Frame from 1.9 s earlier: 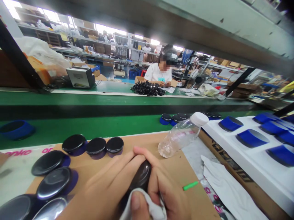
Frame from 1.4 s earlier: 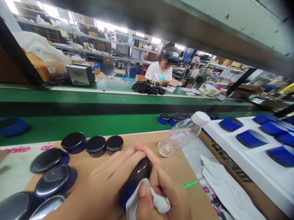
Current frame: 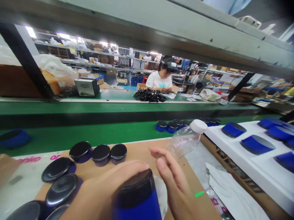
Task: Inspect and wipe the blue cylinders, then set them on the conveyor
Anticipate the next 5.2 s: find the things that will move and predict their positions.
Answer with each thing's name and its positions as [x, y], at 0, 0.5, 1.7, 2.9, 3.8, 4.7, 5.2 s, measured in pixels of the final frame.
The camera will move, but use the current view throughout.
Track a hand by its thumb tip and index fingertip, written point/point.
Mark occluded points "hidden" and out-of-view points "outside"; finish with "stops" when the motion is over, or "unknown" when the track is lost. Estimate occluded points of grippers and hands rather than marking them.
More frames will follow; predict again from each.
blue cylinder speaker with black base: [137, 199] [140, 203] [138, 184] [136, 178] [140, 179] [144, 183] [139, 181]
left hand: [124, 194]/[140, 171] [133, 201]/[145, 170] [130, 186]/[141, 154] [123, 176]/[136, 153] [145, 216]/[143, 160] [152, 196]/[150, 168] [148, 198]/[140, 175]
right hand: [156, 160]/[150, 153] [138, 195]/[138, 158] [140, 181]/[138, 146] [153, 163]/[139, 147] [139, 176]/[160, 144] [153, 182]/[149, 150] [143, 192]/[148, 150]

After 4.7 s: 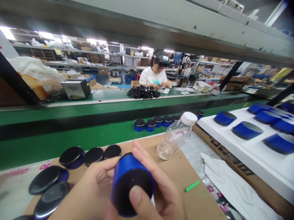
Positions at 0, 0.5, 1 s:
left hand: [140, 197]/[141, 167] [137, 200]/[131, 175] unknown
right hand: [139, 184]/[137, 149] [129, 195]/[137, 149] outside/[139, 144]

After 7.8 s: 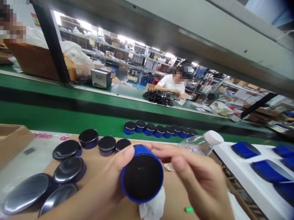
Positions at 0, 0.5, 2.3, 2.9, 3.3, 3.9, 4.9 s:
blue cylinder speaker with black base: [142, 174] [140, 168] [144, 177] [143, 164] [149, 175] [149, 178] [145, 171]
left hand: [138, 142]/[150, 146] [140, 139]/[148, 137] [134, 146]/[146, 154] [147, 167]/[152, 140] [154, 186]/[158, 150] [160, 172]/[156, 138] [135, 171]/[155, 155]
right hand: [173, 152]/[159, 153] [142, 173]/[135, 132] [156, 170]/[161, 130] [122, 187]/[152, 132] [151, 161]/[141, 146] [140, 170]/[141, 159] [151, 165]/[143, 145]

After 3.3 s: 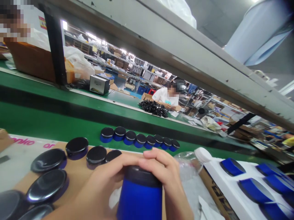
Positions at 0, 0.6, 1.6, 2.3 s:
blue cylinder speaker with black base: [141, 194] [140, 198] [137, 190] [138, 176]
left hand: [145, 207]/[152, 167] [152, 191]/[150, 153] [126, 189]/[148, 172] [133, 195]/[139, 145]
right hand: [144, 178]/[135, 163] [131, 188]/[134, 177] [144, 184]/[137, 160] [149, 156]/[139, 155]

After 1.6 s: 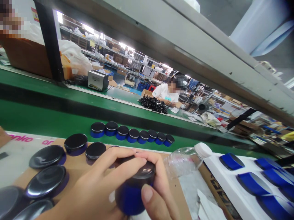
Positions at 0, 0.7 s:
blue cylinder speaker with black base: [135, 186] [136, 171]
left hand: [124, 185]/[147, 168] [131, 190]/[138, 141]
right hand: [142, 180]/[135, 156] [147, 151]/[138, 150]

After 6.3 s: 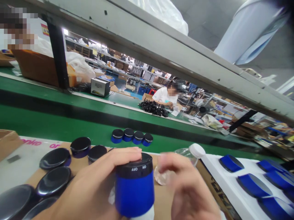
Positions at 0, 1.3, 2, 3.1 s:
blue cylinder speaker with black base: [135, 185] [134, 190] [127, 195] [131, 184]
clear plastic bottle with white cap: [179, 160] [179, 160] outside [189, 183]
left hand: [129, 185]/[140, 160] [128, 189]/[141, 166] [125, 195]/[136, 166] [127, 187]/[143, 162]

